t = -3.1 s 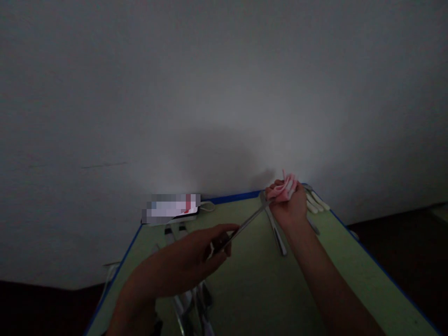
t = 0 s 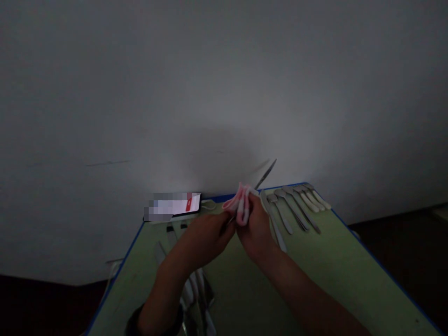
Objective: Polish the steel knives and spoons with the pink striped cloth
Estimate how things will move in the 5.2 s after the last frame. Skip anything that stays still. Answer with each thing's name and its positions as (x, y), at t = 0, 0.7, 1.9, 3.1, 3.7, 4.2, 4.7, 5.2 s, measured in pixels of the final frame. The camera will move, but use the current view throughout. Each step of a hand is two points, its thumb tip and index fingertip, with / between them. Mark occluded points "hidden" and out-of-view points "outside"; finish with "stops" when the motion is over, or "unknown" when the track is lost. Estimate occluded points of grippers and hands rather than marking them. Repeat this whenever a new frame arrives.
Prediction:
pink striped cloth: hidden (258, 197) (264, 194) (240, 217) (241, 212) (237, 214) (232, 216) (239, 210)
steel table knife: (244, 202) (249, 215) (248, 224) (232, 248) (232, 245) (228, 249) (226, 246) (230, 245)
left hand: (234, 224)/(234, 230) (232, 243)/(225, 258) (246, 243)/(242, 251) (233, 254)/(235, 251) (234, 256)/(235, 249) (234, 255)/(234, 253) (231, 248)/(233, 246) (232, 251)/(236, 247)

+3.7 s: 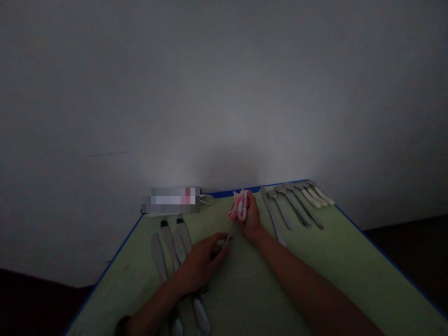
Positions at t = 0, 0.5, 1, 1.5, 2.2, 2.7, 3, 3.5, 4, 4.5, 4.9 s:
pink striped cloth: (239, 205) (234, 207) (229, 208) (236, 203) (226, 210) (228, 209) (230, 208) (232, 206) (235, 205) (238, 204) (229, 208)
left hand: (229, 249)/(231, 243) (229, 247)/(230, 247) (226, 241)/(229, 240) (228, 243)/(232, 241) (226, 239)/(230, 243) (226, 241)/(229, 254) (226, 241)/(229, 254) (229, 246)/(224, 260) (229, 246)/(225, 260) (226, 242)/(223, 262) (226, 241)/(221, 257)

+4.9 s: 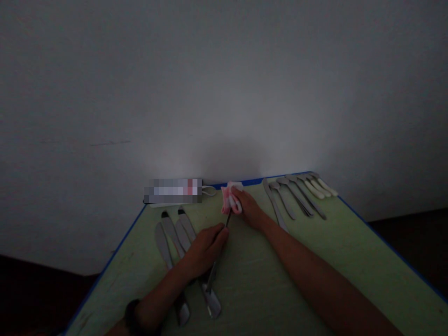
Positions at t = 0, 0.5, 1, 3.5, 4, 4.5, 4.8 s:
pink striped cloth: (232, 198) (241, 194) (229, 199) (245, 194) (238, 195) (241, 195) (243, 193)
steel table knife: (224, 231) (228, 228) (224, 227) (231, 229) (228, 224) (231, 217) (233, 220)
left hand: (229, 229)/(224, 244) (231, 234)/(236, 230) (229, 231)/(232, 230) (234, 246)/(238, 221) (230, 236)/(226, 230) (229, 233)/(225, 229) (231, 240)/(228, 230)
right hand: (234, 188)/(231, 201) (246, 180)/(241, 188) (233, 188)/(233, 202) (251, 180)/(247, 187) (241, 183)/(238, 188) (244, 183)/(242, 186) (248, 183)/(246, 184)

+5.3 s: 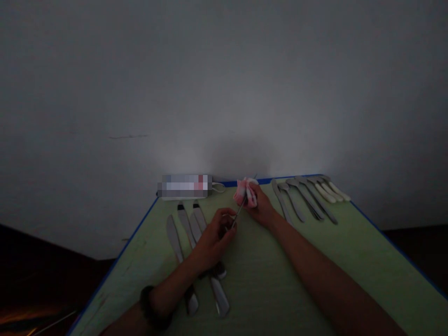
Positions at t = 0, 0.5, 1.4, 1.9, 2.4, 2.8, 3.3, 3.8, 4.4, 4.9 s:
pink striped cloth: (246, 192) (247, 190) (254, 191) (255, 192) (250, 192) (251, 192) (246, 193) (241, 194) stops
steel table knife: (239, 212) (240, 210) (245, 213) (247, 215) (244, 212) (245, 211) (244, 198) stops
left hand: (236, 229)/(237, 217) (235, 228)/(236, 214) (239, 235)/(243, 218) (242, 250)/(248, 226) (242, 237)/(247, 221) (241, 238)/(247, 220) (240, 223)/(237, 211) (242, 229)/(244, 236) stops
right hand: (250, 184)/(246, 186) (259, 180)/(254, 181) (257, 180)/(255, 187) (260, 181)/(257, 185) (254, 181)/(251, 184) (256, 182)/(254, 185) (249, 183)/(245, 188) (246, 185)/(242, 190) (246, 186)/(244, 195) (245, 186)/(245, 198)

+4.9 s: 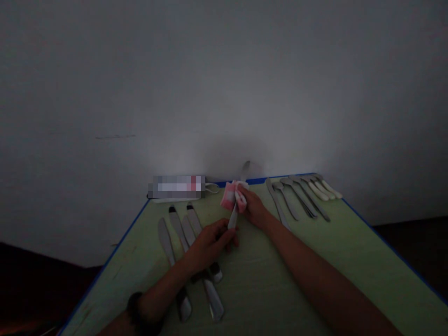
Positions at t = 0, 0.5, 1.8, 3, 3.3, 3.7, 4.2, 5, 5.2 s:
pink striped cloth: (234, 196) hidden (231, 197) hidden hidden (230, 216) (229, 206) stops
steel table knife: (237, 201) (237, 201) (234, 202) (216, 203) (196, 181) (225, 202) (260, 223) (270, 210) (273, 209)
left hand: (236, 230)/(237, 238) (236, 228)/(233, 236) (227, 224)/(235, 233) (193, 210)/(183, 235) (180, 206)/(174, 225) (215, 220)/(210, 232) (255, 247)/(253, 248) (278, 228)/(271, 204) (279, 224)/(273, 202)

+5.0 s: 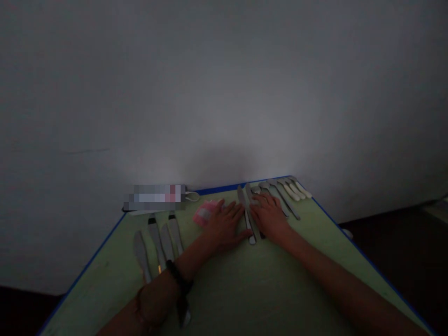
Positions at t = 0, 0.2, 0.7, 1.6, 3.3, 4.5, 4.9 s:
pink striped cloth: (206, 213) (206, 213) (206, 213) (206, 218) hidden (229, 174) (213, 171)
steel table knife: (177, 238) (177, 238) (177, 238) (177, 238) (184, 228) (193, 191) (205, 185)
left hand: (252, 232)/(247, 209) (253, 227)/(249, 206) (244, 223)/(243, 206) (176, 253)/(174, 241) (182, 236)/(185, 246) (195, 201)/(195, 213) (198, 196)/(202, 208)
right hand: (253, 210)/(250, 208) (259, 216)/(251, 211) (259, 213)/(252, 205) (209, 233)/(211, 216) unknown

